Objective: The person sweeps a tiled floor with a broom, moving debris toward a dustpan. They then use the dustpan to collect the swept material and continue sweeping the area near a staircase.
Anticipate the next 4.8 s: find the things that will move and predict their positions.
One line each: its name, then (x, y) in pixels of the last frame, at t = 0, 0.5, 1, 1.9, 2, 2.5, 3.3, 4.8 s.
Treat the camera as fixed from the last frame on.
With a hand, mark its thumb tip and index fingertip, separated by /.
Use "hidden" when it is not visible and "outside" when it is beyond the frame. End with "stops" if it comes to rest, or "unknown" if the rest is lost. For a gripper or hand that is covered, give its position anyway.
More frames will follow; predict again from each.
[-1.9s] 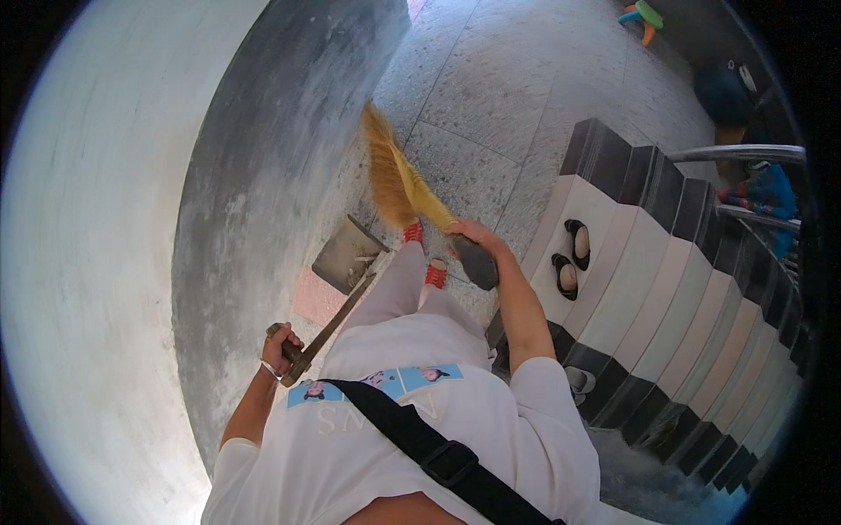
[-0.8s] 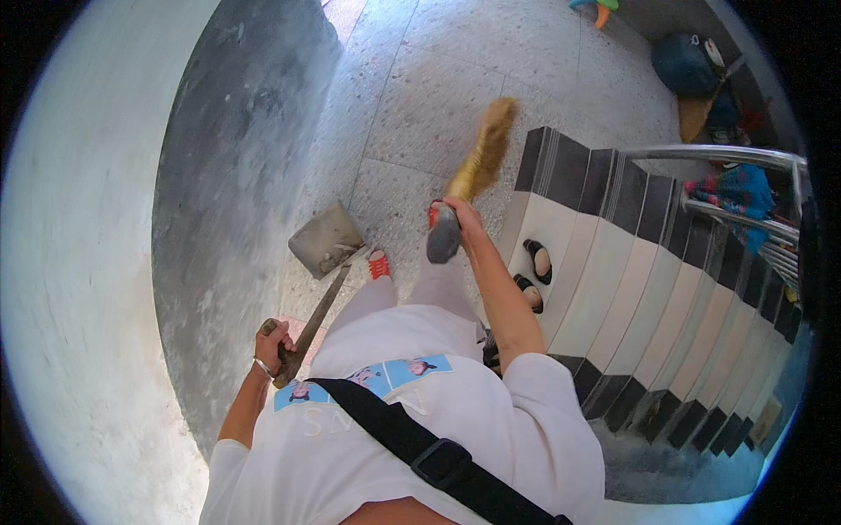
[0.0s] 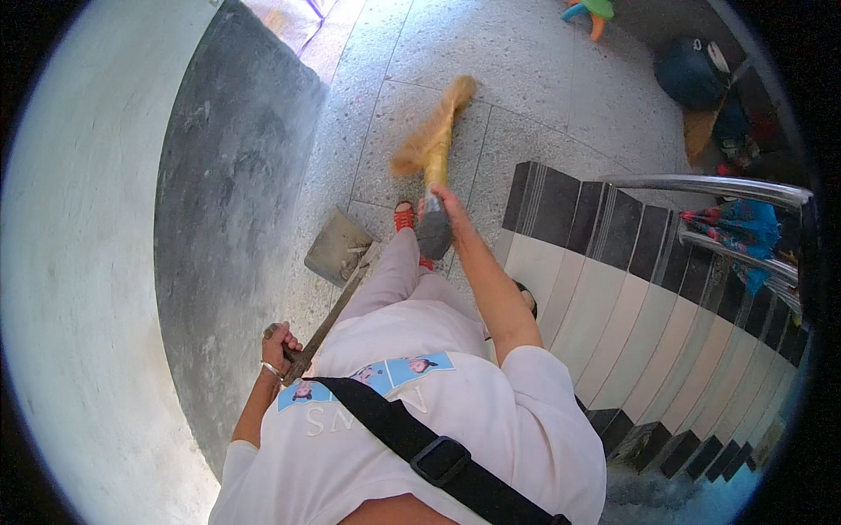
straw broom with yellow handle: (438, 155) (468, 118) (595, 127) (543, 60) (539, 57) (440, 78) (446, 40) (488, 18)
long-handled metal dustpan: (340, 252) (344, 202) (380, 143) (435, 81) (431, 83) (381, 155) (381, 177) (411, 33)
left hand: (285, 322)/(283, 334) (293, 254)/(287, 262) (320, 196)/(313, 204) (389, 147)/(384, 158) (388, 150)/(384, 161) (366, 216)/(368, 227) (364, 239)/(369, 249) (374, 62)/(372, 66)
right hand: (433, 189)/(426, 198) (458, 147)/(452, 156) (564, 150)/(570, 156) (550, 92)/(548, 93) (549, 89)/(547, 89) (517, 101)/(496, 91) (474, 65)/(473, 63) (524, 36)/(521, 36)

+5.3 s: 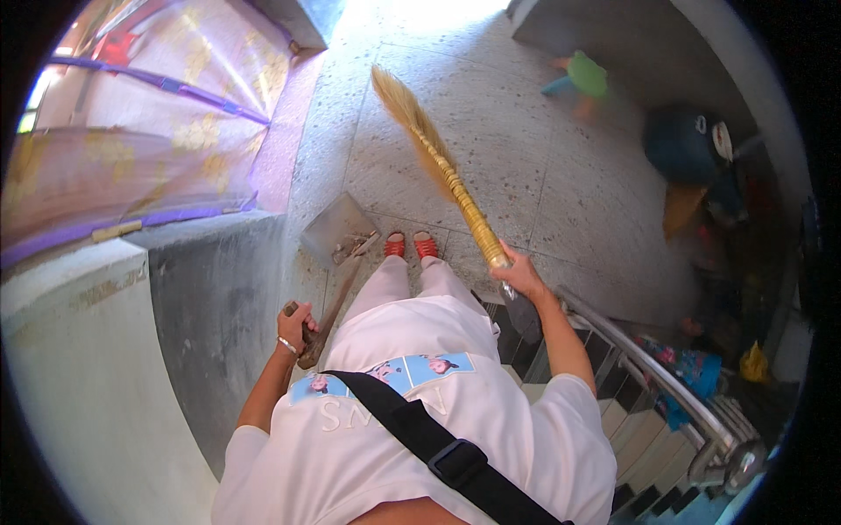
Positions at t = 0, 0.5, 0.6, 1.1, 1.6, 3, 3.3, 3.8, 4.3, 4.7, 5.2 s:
straw broom with yellow handle: (449, 180) (550, 256) (548, 257) (448, 126) (567, 222) (673, 259) (670, 285) (669, 276) (689, 193) (659, 171) (654, 227)
long-handled metal dustpan: (340, 235) (351, 227) (353, 223) (360, 221) (394, 223) (637, 176) (649, 177) (648, 167) (653, 164) (636, 166) (584, 169)
left hand: (308, 303)/(305, 314) (305, 280)/(299, 288) (305, 279)/(299, 287) (310, 287)/(303, 295) (334, 267)/(325, 275) (616, 156)/(612, 156) (637, 161)/(634, 159) (639, 169)/(636, 173) (645, 184)/(643, 189) (629, 207)/(627, 213) (572, 203)/(571, 208)
right hand: (492, 271)/(502, 238) (521, 294)/(522, 297) (520, 271)/(518, 277) (425, 158)/(424, 161) (526, 263)/(532, 258) (661, 274)/(656, 274) (656, 286)/(651, 288) (650, 285)/(647, 289) (688, 243)/(692, 230) (661, 210)/(664, 192) (647, 268)/(652, 266)

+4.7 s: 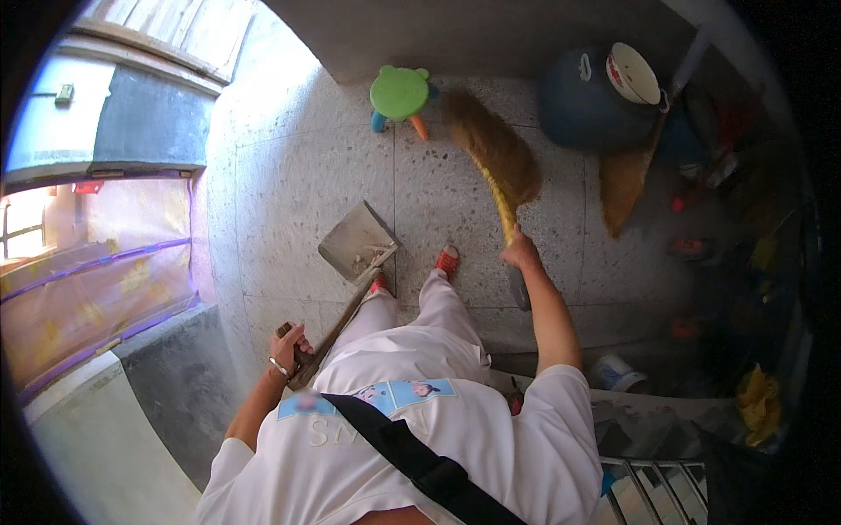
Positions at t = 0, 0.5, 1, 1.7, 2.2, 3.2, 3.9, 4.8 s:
straw broom with yellow handle: (501, 194) (521, 271) (520, 314) (539, 284) (475, 244) (396, 243) (507, 268) (497, 229)
long-handled metal dustpan: (359, 247) (322, 262) (307, 273) (318, 272) (319, 271) (311, 273) (314, 277) (311, 266)
left hand: (301, 325)/(298, 334) (292, 313)/(288, 320) (265, 328)/(261, 336) (270, 326)/(268, 333) (270, 325)/(267, 333) (268, 316)/(265, 323) (271, 316)/(268, 324) (267, 306)/(266, 310)
right hand: (507, 254)/(520, 221) (499, 336)/(526, 323) (513, 305)/(508, 308) (508, 310)/(513, 313) (439, 263)/(448, 264) (382, 269)/(379, 275) (495, 295)/(488, 303) (492, 280)/(497, 276)

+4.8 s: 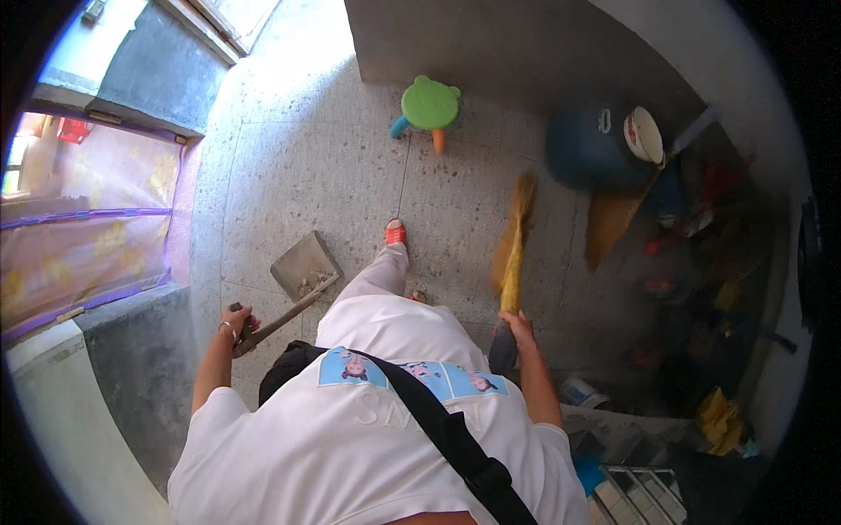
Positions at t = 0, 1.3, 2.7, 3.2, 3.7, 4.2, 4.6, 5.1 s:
straw broom with yellow handle: (513, 262) (504, 192) (490, 269) (463, 255) (416, 198) (420, 143) (343, 147) (337, 177)
long-handled metal dustpan: (306, 270) (291, 257) (299, 254) (305, 266) (294, 265) (277, 250) (271, 251) (264, 250)
right hand: (501, 314)/(503, 310) (501, 291)/(505, 291) (495, 335)/(499, 332) (491, 336)/(492, 319) (437, 236)/(434, 243) (410, 166)/(411, 174) (361, 188)/(368, 181) (323, 209)/(329, 217)

